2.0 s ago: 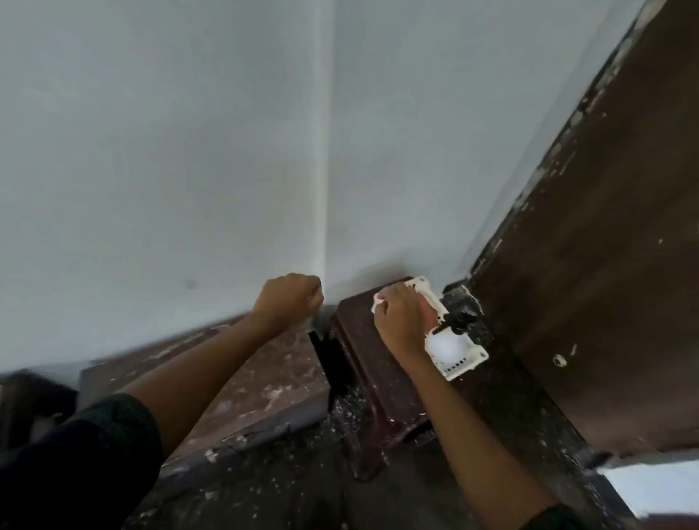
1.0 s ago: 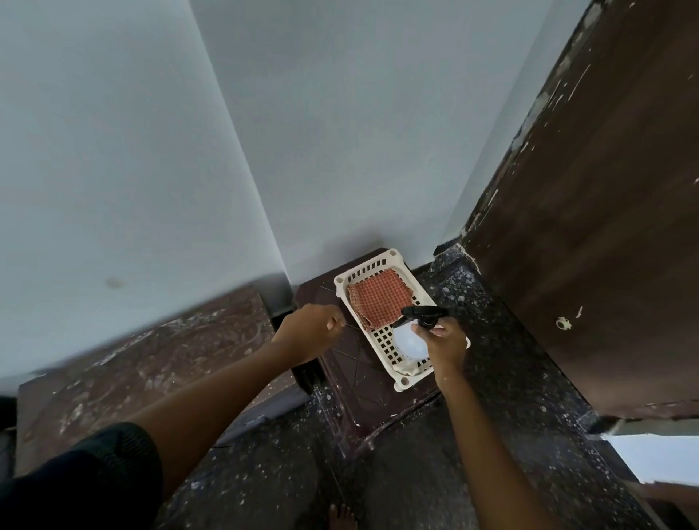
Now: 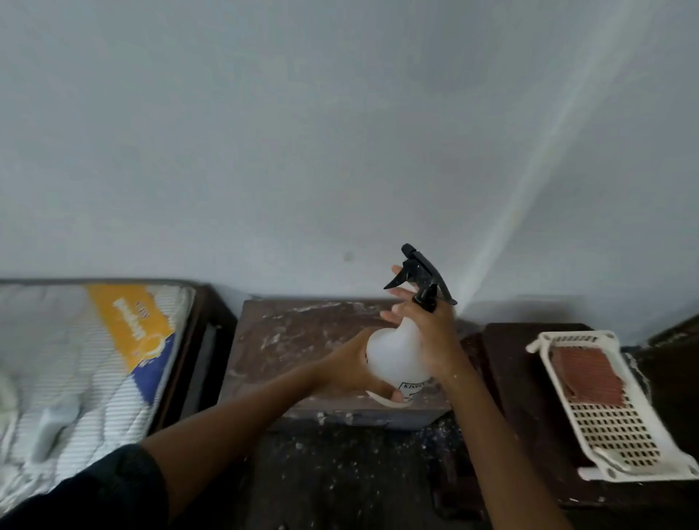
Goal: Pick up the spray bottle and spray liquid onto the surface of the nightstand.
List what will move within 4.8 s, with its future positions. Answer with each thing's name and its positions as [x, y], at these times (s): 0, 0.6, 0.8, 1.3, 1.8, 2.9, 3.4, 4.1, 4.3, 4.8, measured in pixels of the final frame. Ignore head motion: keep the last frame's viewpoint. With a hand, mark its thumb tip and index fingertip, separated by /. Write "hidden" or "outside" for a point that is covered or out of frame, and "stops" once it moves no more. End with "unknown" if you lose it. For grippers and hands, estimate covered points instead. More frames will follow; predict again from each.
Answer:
white spray bottle with black trigger: [402, 344] [273, 387] [268, 389] [272, 397] [317, 411] [409, 428] [415, 465] [364, 486] [332, 487] [267, 487]
left hand: [403, 396]/[406, 334] [285, 400]/[296, 385] [283, 403]/[290, 386] [284, 416]/[294, 396] [326, 414]/[331, 399] [422, 406]/[404, 423] [424, 445]/[415, 458] [367, 462]/[369, 468] [334, 455]/[334, 468] [269, 452]/[262, 473]
right hand: [389, 306]/[390, 280] [292, 357]/[285, 341] [278, 347]/[275, 344] [276, 346]/[273, 355] [316, 359]/[313, 368] [424, 381]/[417, 387] [421, 414]/[416, 422] [355, 433]/[359, 446] [327, 431]/[328, 442] [258, 433]/[257, 441]

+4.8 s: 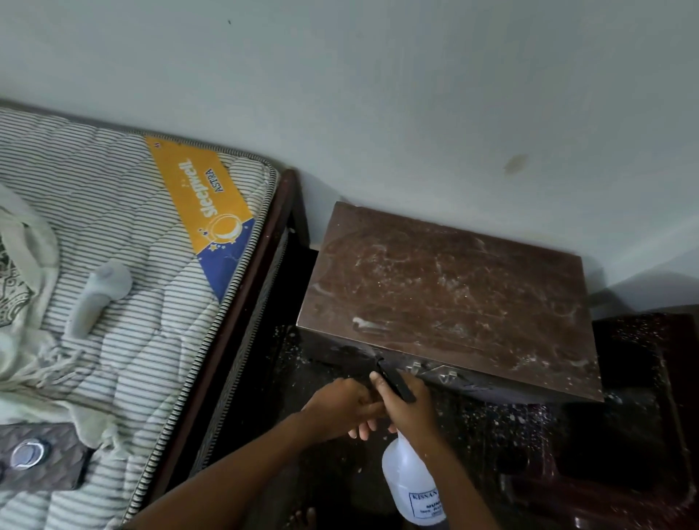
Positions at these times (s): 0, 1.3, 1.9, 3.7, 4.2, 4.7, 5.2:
white spray bottle with black trigger: [408, 459] [522, 463] [549, 529] hidden hidden hidden hidden
left hand: [388, 402]/[373, 426] [539, 411]/[518, 423] [539, 462]/[513, 460] unknown
right hand: [373, 373]/[374, 384] [548, 370]/[535, 389] [541, 420]/[541, 444] unknown

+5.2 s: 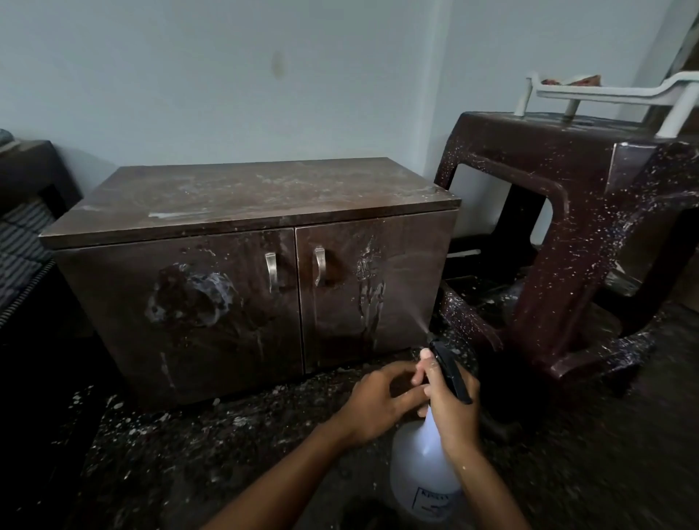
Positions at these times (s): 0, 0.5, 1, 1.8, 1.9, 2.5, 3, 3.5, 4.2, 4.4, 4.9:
white spray bottle with black trigger: hidden hidden hidden [416, 492] [403, 487] [353, 477] [315, 461] [281, 437] [315, 420] [311, 443] [330, 463]

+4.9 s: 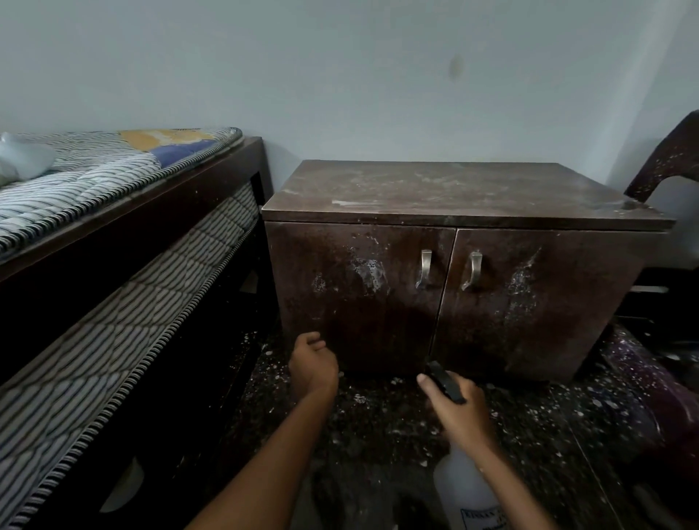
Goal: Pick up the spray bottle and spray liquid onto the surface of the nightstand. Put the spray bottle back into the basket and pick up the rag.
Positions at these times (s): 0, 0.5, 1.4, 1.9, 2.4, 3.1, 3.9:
white spray bottle with black trigger: [463, 472] [520, 466] [623, 434] [627, 445] outside outside outside
left hand: [316, 351]/[318, 335] [400, 330]/[398, 310] [471, 335]/[473, 313] [605, 387]/[605, 334] outside unknown
right hand: [420, 375]/[431, 401] [491, 359]/[491, 382] [671, 318]/[655, 334] [638, 326]/[626, 337] outside unknown

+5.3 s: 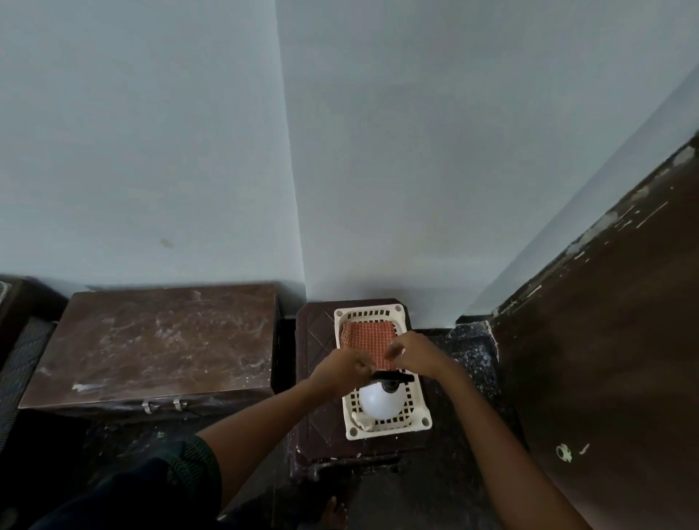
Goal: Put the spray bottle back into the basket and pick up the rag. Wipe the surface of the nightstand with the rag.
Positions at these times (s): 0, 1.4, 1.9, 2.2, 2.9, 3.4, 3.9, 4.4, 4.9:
red checkered rag: [368, 339] [335, 293] [131, 348] outside [105, 329] [183, 365] [234, 368] [248, 375] [237, 359]
left hand: [371, 366]/[373, 372] [313, 304]/[290, 291] [69, 328]/[84, 334] outside [65, 336]/[50, 329] [161, 338]/[157, 339] [188, 345]/[190, 349] [184, 363]/[186, 351] [180, 361]/[184, 343]
right hand: [394, 359]/[383, 355] [346, 294]/[356, 292] [151, 335]/[132, 343] [13, 368]/[17, 373] [112, 314]/[118, 305] [200, 329]/[200, 335] [248, 353]/[253, 350] [220, 369]/[241, 358] [209, 350]/[230, 341]

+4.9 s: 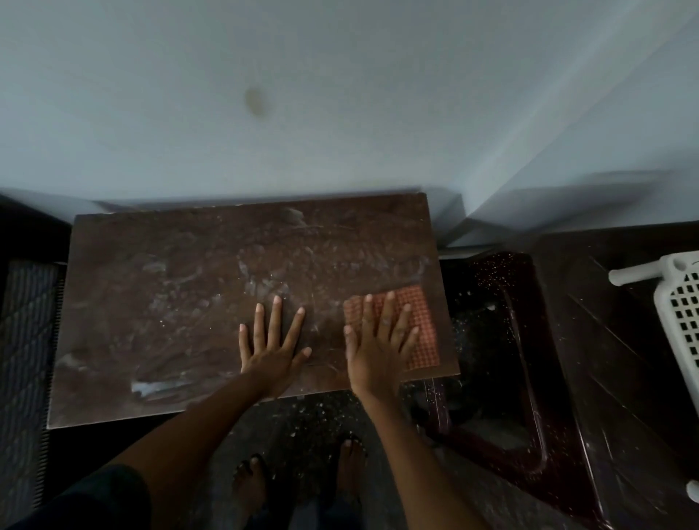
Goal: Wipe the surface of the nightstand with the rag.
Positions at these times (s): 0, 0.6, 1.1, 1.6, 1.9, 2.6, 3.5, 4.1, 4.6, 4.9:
red checkered rag: [391, 328] [409, 304] [431, 308] [399, 320] [401, 256] [394, 231] [379, 230] [365, 226] [364, 259] [333, 231]
left hand: [316, 347]/[299, 305] [315, 347]/[301, 304] [310, 343]/[301, 304] [314, 345]/[303, 304] [315, 345]/[302, 307] [312, 339]/[302, 300] [312, 338]/[302, 300] [313, 342]/[301, 304] [208, 303]/[184, 267] [191, 301]/[159, 264]
right hand: [352, 320]/[373, 299] [366, 294]/[391, 270] [402, 305]/[421, 277] [366, 342]/[378, 308] [361, 256]/[388, 233] [355, 229]/[379, 202] [336, 250]/[352, 216] [313, 231]/[339, 200] [333, 274]/[347, 236] [286, 229]/[310, 197]

